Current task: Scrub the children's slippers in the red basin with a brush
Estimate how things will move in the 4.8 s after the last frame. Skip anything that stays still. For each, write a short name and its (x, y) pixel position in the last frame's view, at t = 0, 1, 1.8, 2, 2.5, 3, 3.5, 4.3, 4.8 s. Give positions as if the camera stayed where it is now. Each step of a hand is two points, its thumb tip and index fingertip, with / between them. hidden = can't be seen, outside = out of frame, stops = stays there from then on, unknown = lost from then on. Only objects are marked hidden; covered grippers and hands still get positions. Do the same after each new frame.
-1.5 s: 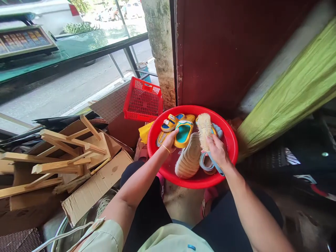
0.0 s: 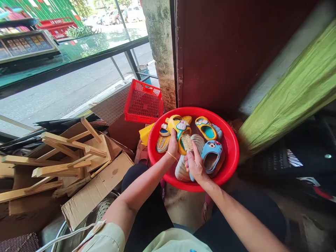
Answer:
scrub brush with blue handle: (188, 148) (184, 150) (203, 137) (218, 133) (219, 135) (219, 137) (219, 139) (209, 142) (202, 138)
yellow slipper with teal insole: (183, 135) (165, 128) (180, 141) (181, 137) (186, 150) (196, 155) (204, 154) (204, 158) (186, 154)
left hand: (173, 126)/(184, 128) (158, 122)/(169, 122) (179, 134)/(181, 132) (180, 137)/(182, 132) (184, 138)/(187, 139) (192, 149)/(190, 141) (206, 159)/(201, 145) (210, 162)/(204, 145) unknown
right hand: (187, 153)/(191, 141) (194, 163)/(189, 150) (213, 149)/(211, 138) (219, 149)/(219, 136) unknown

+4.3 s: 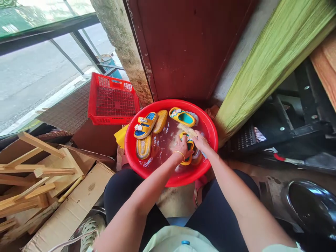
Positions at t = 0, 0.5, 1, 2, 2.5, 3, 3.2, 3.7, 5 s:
scrub brush with blue handle: (190, 134) (182, 132) (169, 139) (186, 124) (181, 140) (175, 147) (182, 143) (174, 145) (186, 133)
yellow slipper with teal insole: (187, 151) (163, 154) (136, 157) stops
yellow sandal with blue insole: (143, 146) (143, 146) (147, 144) (161, 130) (165, 137) (168, 142) (170, 143) (167, 144) (169, 139)
right hand: (192, 137)/(192, 132) (187, 140)/(188, 128) (177, 147)/(175, 135) (185, 137)/(190, 123) (181, 146)/(182, 136) (181, 161)/(177, 146) (184, 149)/(183, 138) (177, 154)/(177, 143) (189, 142)/(192, 127)

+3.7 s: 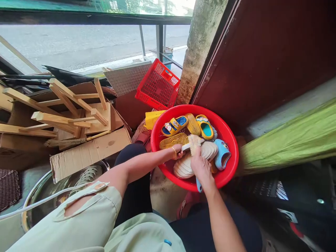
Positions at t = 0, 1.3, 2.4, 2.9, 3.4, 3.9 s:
scrub brush with blue handle: (195, 150) (213, 146) (214, 144) (210, 151) (221, 150) (208, 148)
yellow sandal with blue insole: (188, 145) (194, 142) (198, 142) (194, 144) (202, 146) (192, 142)
left hand: (187, 145)/(187, 148) (191, 147)/(189, 141) (190, 149)/(195, 136) (194, 152)/(185, 134) (196, 157)/(194, 133) (189, 146)/(184, 143)
right hand: (195, 158)/(198, 149) (213, 155)/(222, 144) (211, 156)/(215, 144) (211, 161)/(212, 148) (217, 158)/(221, 147) (210, 157)/(214, 146)

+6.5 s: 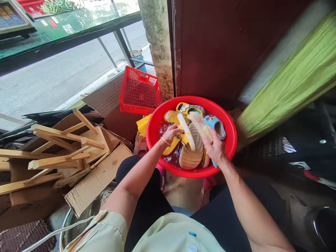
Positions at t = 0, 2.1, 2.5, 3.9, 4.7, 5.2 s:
scrub brush with blue handle: (203, 131) (181, 147) (187, 141) (195, 133) (216, 116) (195, 129)
yellow sandal with blue insole: (186, 132) (209, 142) stops
yellow sandal with blue insole: (171, 144) (178, 132) (180, 136) (180, 139) (199, 128) (183, 132)
left hand: (184, 129)/(179, 129) (164, 133)/(178, 135) (182, 138)/(178, 135) (173, 132)/(178, 137) (195, 145)/(189, 128) (182, 134)/(181, 134)
right hand: (201, 138)/(205, 127) (182, 152)/(179, 142) (190, 147)/(188, 139) (196, 147)/(199, 129) (214, 123)/(214, 124) (200, 141)/(200, 130)

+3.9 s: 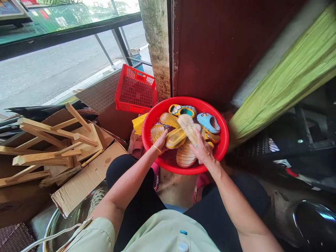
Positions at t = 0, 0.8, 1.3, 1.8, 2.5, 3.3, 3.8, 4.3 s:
scrub brush with blue handle: (190, 132) (210, 115) (191, 128) (184, 129) (180, 141) (202, 137) (200, 130) (193, 136)
yellow sandal with blue insole: (176, 137) (193, 126) (178, 130) (174, 129) (168, 127) (171, 137) (167, 132) (167, 132)
yellow closed-toe slipper: (170, 120) (170, 120) (170, 120) (170, 120) (170, 120) (170, 120) (170, 120) (178, 106)
left hand: (169, 130)/(174, 135) (190, 143)/(185, 127) (178, 132)/(177, 133) unknown
right hand: (191, 145)/(195, 128) (208, 122)/(209, 123) (195, 139)/(195, 129) (191, 141)/(189, 131) (183, 148)/(182, 136) (204, 142)/(204, 133) (202, 139)/(202, 127) (195, 144)/(193, 131)

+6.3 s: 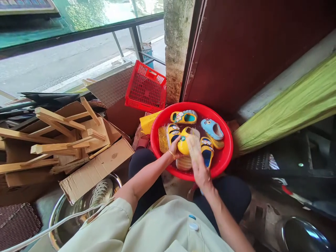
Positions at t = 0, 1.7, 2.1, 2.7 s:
scrub brush with blue handle: (194, 148) (200, 143) (199, 148) (196, 158)
yellow closed-toe slipper: (186, 142) (187, 145) (191, 141) (179, 143)
left hand: (179, 136)/(188, 140) (185, 143)/(185, 141) (189, 143)/(188, 134) (179, 128)/(181, 135)
right hand: (192, 166)/(195, 154) (195, 140)/(197, 136) unknown

